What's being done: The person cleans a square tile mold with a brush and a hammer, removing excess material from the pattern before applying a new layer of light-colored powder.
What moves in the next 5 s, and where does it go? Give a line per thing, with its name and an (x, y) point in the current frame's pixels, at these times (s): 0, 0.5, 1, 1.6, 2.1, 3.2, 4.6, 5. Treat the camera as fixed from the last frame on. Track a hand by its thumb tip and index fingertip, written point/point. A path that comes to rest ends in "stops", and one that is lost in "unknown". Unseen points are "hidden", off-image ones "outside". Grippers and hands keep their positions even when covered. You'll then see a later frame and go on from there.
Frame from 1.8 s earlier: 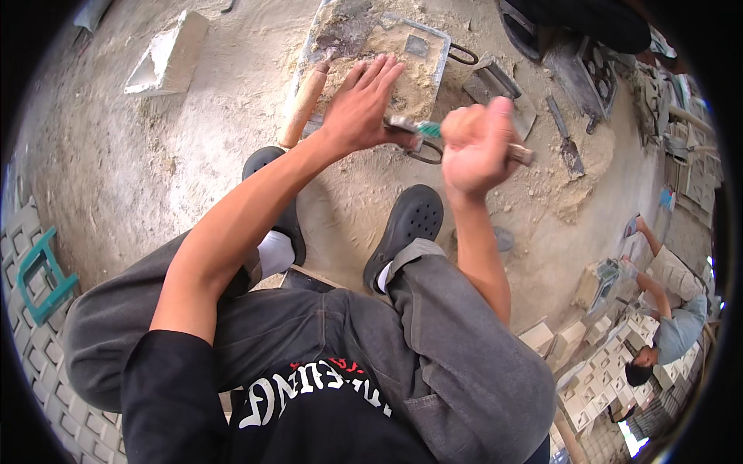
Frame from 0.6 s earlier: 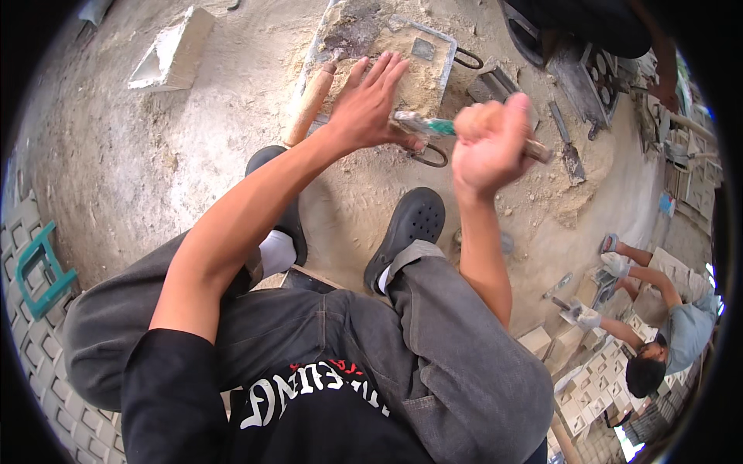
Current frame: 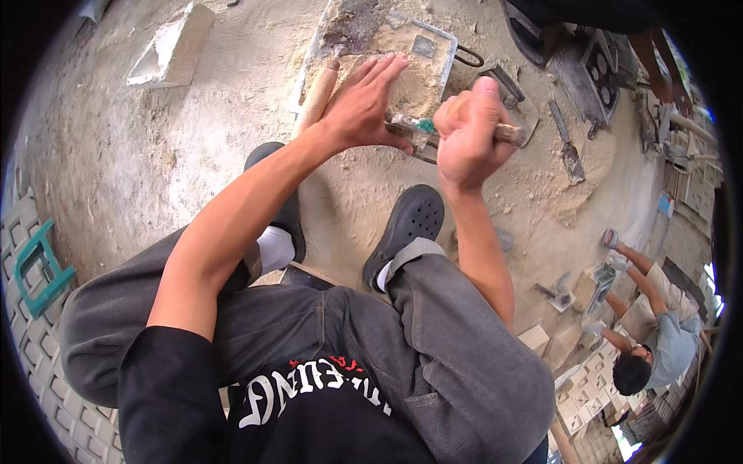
metal tamper with flat square head and green-wrapped handle: (447, 129) (491, 136) (447, 130) (496, 140) (444, 133) (503, 144) (451, 141) (504, 145)
left hand: (412, 149)/(405, 57) (414, 164)/(425, 85) (404, 154)/(394, 62) (442, 164)/(436, 65) (406, 154)/(392, 60) (409, 156)/(434, 92) (416, 151)/(415, 60) (422, 141)/(411, 55)
right hand: (495, 89)/(463, 131) (580, 124)/(538, 159) (491, 90)/(460, 131) (583, 135)/(541, 170) (475, 89)/(452, 132) (573, 120)/(537, 156) (517, 111)/(482, 149) (582, 150)/(540, 171)

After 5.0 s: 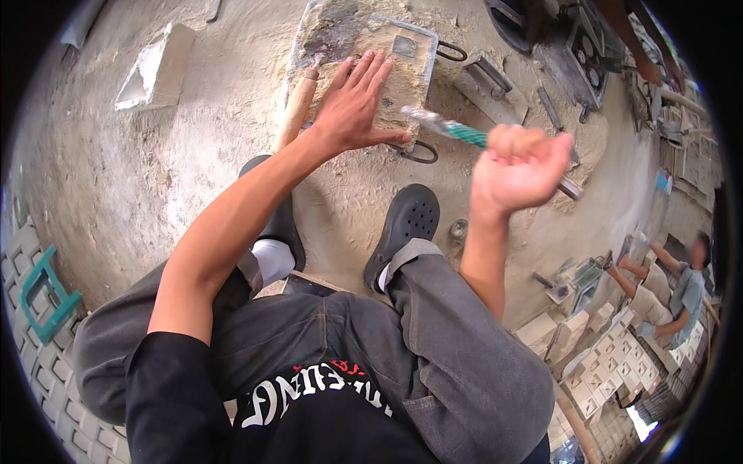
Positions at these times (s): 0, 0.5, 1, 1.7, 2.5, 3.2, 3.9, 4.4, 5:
metal tamper with flat square head and green-wrapped handle: (488, 142) (516, 162) (480, 129) (475, 129) (492, 134) (479, 127) (506, 135) (494, 129) (483, 120)
left hand: (409, 142)/(390, 57) (429, 160)/(434, 101) (417, 167)/(402, 71) (423, 166)/(396, 74) (419, 167)/(397, 76) (416, 166)/(396, 76) unknown
right hand: (569, 139)/(527, 165) (597, 170)/(561, 185) (533, 106)/(484, 116) (500, 92)/(481, 135) (532, 110)/(511, 146) (515, 99)/(496, 138) (551, 111)/(521, 147) (539, 103)/(515, 139) (513, 88)/(496, 128)

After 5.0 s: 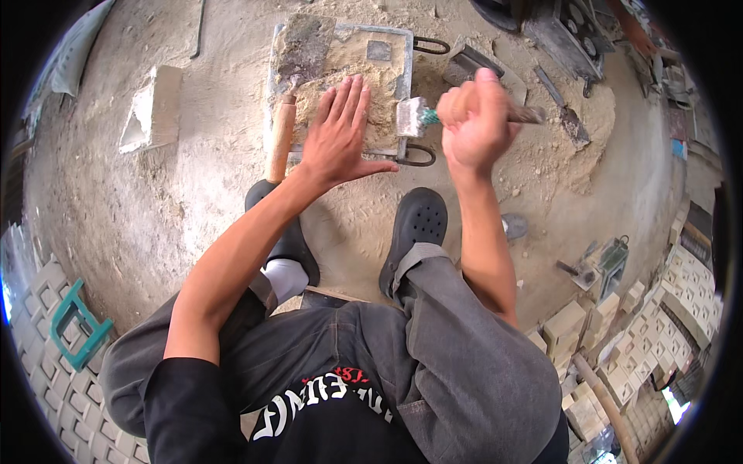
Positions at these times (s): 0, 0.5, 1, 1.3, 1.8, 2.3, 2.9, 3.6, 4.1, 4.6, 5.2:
metal tamper with flat square head and green-wrapped handle: (462, 116) (507, 122) (447, 116) (496, 126) (476, 119) (447, 107) (488, 120) (479, 119) (468, 114) (467, 118) (478, 147)
left hand: (396, 172)/(366, 86) (416, 176)/(383, 89) (412, 176)/(368, 86) (426, 175)/(388, 83) (408, 167)/(395, 78) (400, 171)/(363, 97) (414, 170)/(377, 94) (421, 170)/(380, 90) (417, 162)/(380, 71) (402, 176)/(360, 104) (415, 175)/(374, 97)
right hand: (488, 75)/(479, 122) (572, 94)/(546, 145) (470, 75)/(457, 125) (544, 95)/(525, 137) (512, 78)/(495, 126) (477, 61)/(470, 111) (525, 69)/(504, 126) (516, 79)/(500, 126) (497, 69)/(485, 117) (486, 73)/(473, 120) (506, 108)/(488, 153)

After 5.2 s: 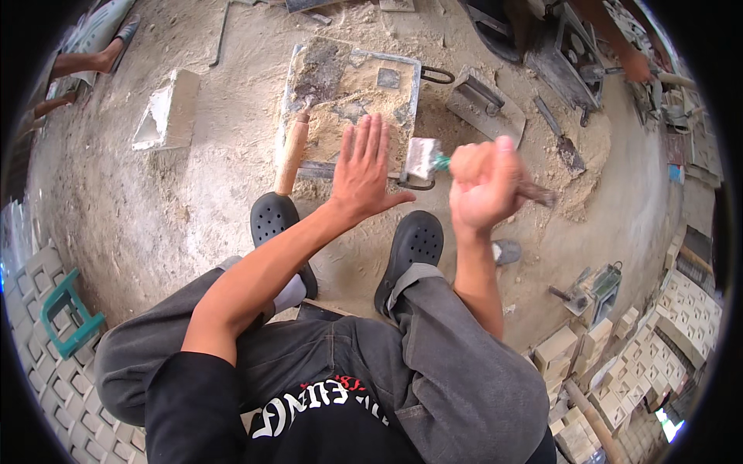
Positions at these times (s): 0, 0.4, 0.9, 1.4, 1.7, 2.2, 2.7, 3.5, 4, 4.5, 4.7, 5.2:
metal tamper with flat square head and green-wrapped handle: (471, 172) (443, 140) (479, 152) (483, 163) (463, 145) (476, 153) (449, 131) (479, 140) (450, 130) (413, 107) (408, 101) (474, 148)
left hand: (414, 198)/(380, 122) (401, 195)/(366, 126) (425, 187)/(392, 121) (417, 197)/(403, 126) (404, 194)/(363, 122) (419, 205)/(396, 145) (407, 192)/(363, 122) (409, 132)/(367, 84) (400, 186)/(360, 134) (405, 211)/(375, 158) (406, 209)/(377, 155) (416, 159)/(379, 107)
right hand: (497, 136)/(480, 177) (454, 102)/(440, 142) (513, 116)/(498, 158) (514, 126)/(498, 165) (482, 99)/(474, 144) (514, 113)/(499, 159) (472, 89)/(463, 133) (516, 106)/(503, 149) (466, 86)/(465, 130) (410, 64)/(418, 110) (396, 55)/(410, 95) (523, 125)/(504, 163)

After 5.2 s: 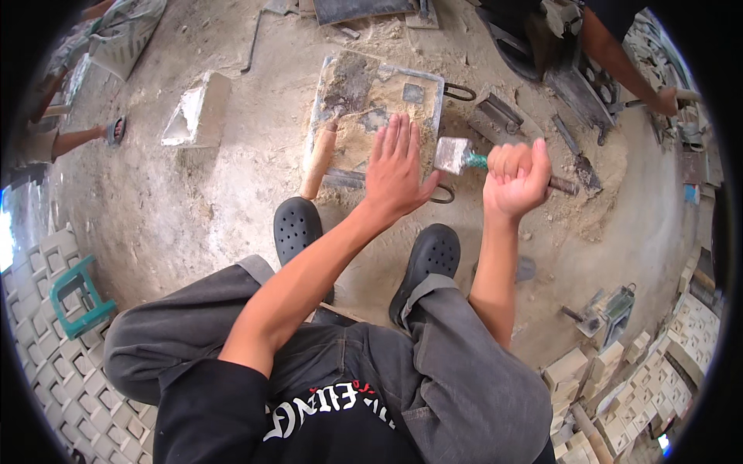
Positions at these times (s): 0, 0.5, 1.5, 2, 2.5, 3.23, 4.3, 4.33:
metal tamper with flat square head and green-wrapped handle: (499, 166) (512, 200) (532, 175) (442, 47) (400, 53) (359, 73) (429, 69) (422, 69)
trowel with wooden handle: (331, 124) (336, 119) (488, 214) (403, 203) stops
left hand: (444, 174)/(412, 122) (342, 145)/(316, 138) (449, 221)/(457, 206) (407, 119)/(380, 64) (383, 142)/(350, 87) (376, 144)/(326, 84) (382, 132)/(334, 82) (380, 131)/(326, 84)
right hand: (546, 146)/(527, 182) (556, 185)/(534, 215) (587, 156)/(568, 191) outside/(466, 38) (403, 5)/(409, 42) (346, 37)/(357, 73) (439, 25)/(448, 65) (431, 25)/(441, 65)

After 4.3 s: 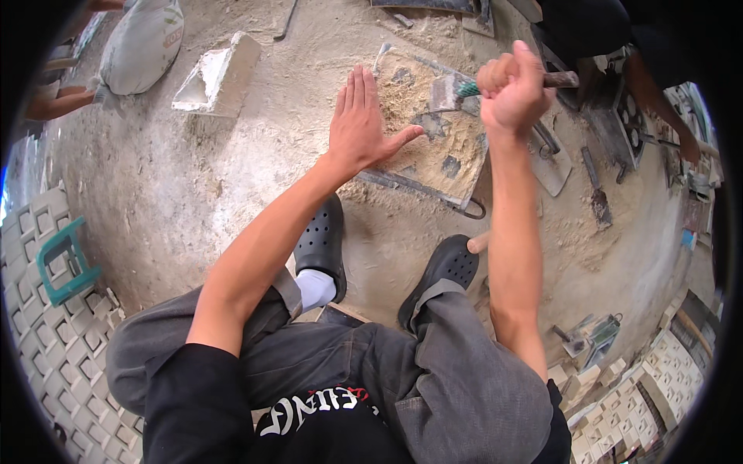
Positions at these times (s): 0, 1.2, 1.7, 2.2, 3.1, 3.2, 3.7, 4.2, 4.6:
metal tamper with flat square head and green-wrapped handle: (495, 87) (411, 81) (477, 80) (436, 66) (435, 71) (447, 69) (425, 56) (416, 71) (451, 77)
left hand: (422, 134)/(370, 71) (430, 153)/(364, 100) (445, 130)/(370, 80) (435, 151)/(366, 93) (430, 142)/(371, 87) (434, 141)/(375, 84) (430, 144)/(366, 86) (429, 144)/(359, 97) (435, 141)/(364, 88)
right hand: (515, 44)/(515, 89) (387, 40)/(405, 81) (489, 35)/(491, 79) (411, 20)/(424, 65) (432, 22)/(445, 65) (453, 19)/(461, 64) (403, 12)/(413, 54) (403, 27)/(413, 72) (455, 32)/(459, 75)

